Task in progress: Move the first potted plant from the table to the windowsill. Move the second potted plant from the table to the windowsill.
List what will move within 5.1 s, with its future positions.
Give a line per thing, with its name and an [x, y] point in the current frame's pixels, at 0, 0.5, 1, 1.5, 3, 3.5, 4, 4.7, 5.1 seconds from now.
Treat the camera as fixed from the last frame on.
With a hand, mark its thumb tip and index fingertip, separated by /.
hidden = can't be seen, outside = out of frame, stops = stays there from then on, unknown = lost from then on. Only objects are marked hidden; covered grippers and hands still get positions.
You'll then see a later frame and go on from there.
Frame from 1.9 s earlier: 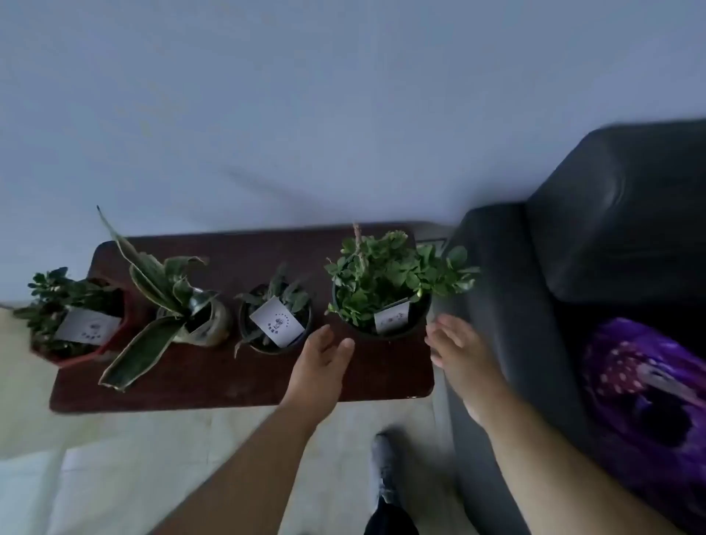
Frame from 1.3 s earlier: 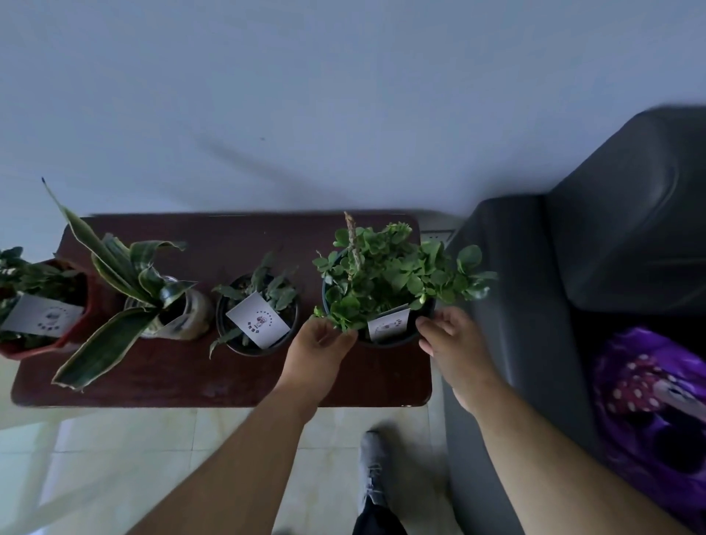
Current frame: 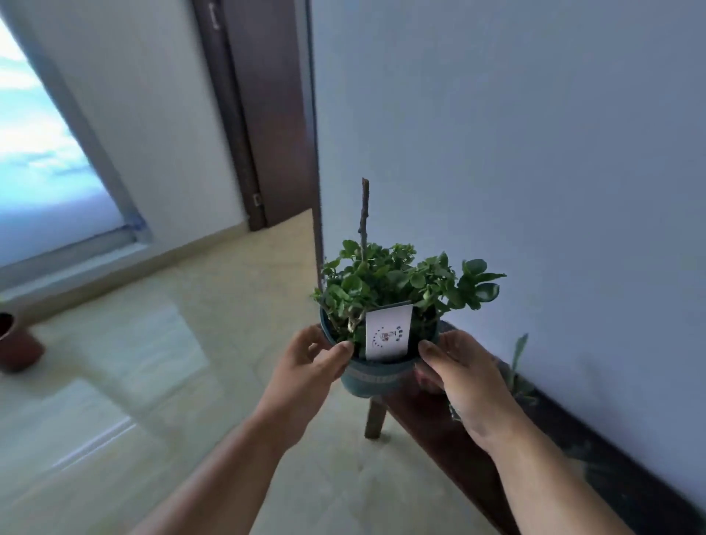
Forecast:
leafy plant with a stick in a teal pot: [381, 320] [104, 294] [15, 217] outside outside outside [6, 268] stops
left hand: [364, 349]/[350, 355] [77, 332]/[63, 306] outside outside outside outside [10, 274]/outside outside outside
right hand: [424, 344]/[434, 361] [156, 303]/[173, 310] [69, 226]/[54, 213] outside outside [13, 250]/[5, 250] [25, 260]/[23, 263] [16, 254]/[26, 254] outside

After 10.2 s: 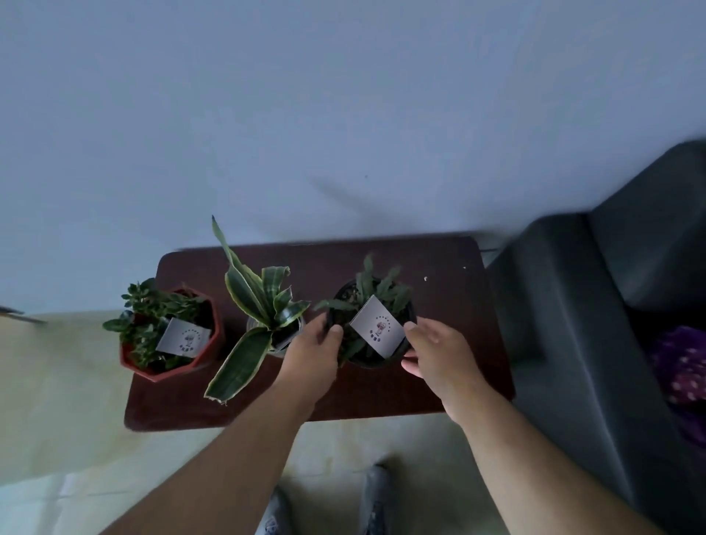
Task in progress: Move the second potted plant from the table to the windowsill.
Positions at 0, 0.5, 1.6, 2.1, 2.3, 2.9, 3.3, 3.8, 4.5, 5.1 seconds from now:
small cactus in an orange pot with black rim: [372, 321] [1, 344] hidden hidden hidden hidden hidden hidden outside outside
left hand: [336, 327]/[351, 317] outside unknown
right hand: [408, 327]/[396, 325] [121, 334]/[39, 326] unknown

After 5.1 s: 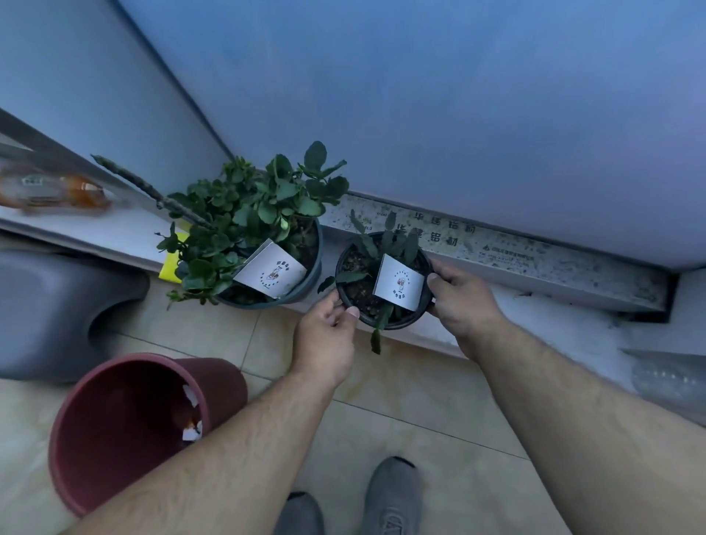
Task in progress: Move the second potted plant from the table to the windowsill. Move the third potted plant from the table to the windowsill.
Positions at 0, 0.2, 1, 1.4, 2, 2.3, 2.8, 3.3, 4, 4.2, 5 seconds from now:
small cactus in an orange pot with black rim: [384, 280] [383, 281] [394, 300] [394, 300] hidden hidden hidden hidden hidden hidden hidden

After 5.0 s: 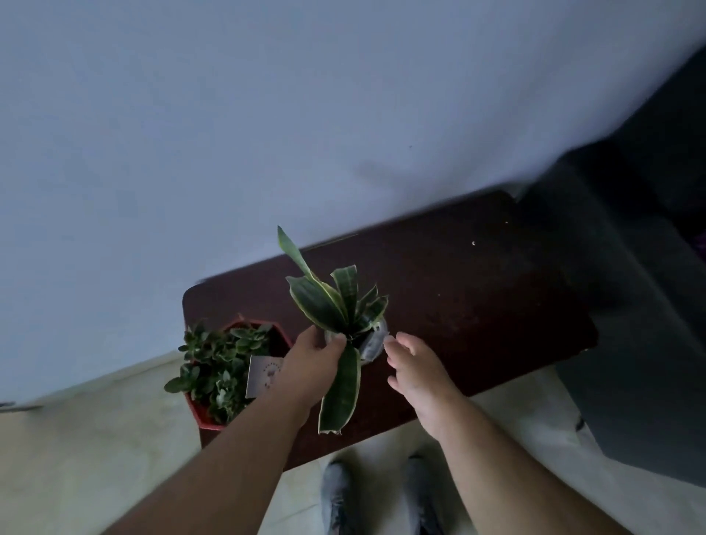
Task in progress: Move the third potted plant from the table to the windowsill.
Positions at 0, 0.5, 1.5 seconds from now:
right hand: [386, 338]/[397, 332] [388, 328]/[380, 322] unknown

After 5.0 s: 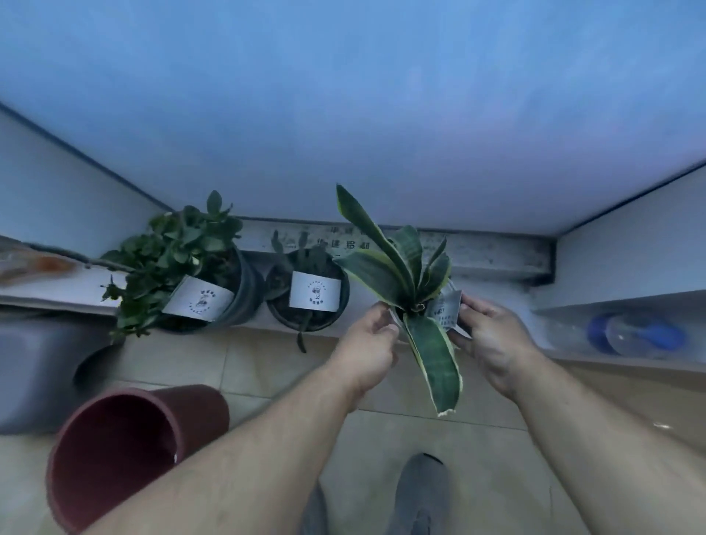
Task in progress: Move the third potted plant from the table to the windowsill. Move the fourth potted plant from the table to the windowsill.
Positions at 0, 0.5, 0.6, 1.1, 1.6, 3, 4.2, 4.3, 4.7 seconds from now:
left hand: [393, 328]/[410, 316] [390, 328]/[389, 304] [382, 328]/[367, 303] unknown
right hand: [453, 306]/[441, 295] [452, 308]/[450, 295] [469, 314]/[471, 300] unknown

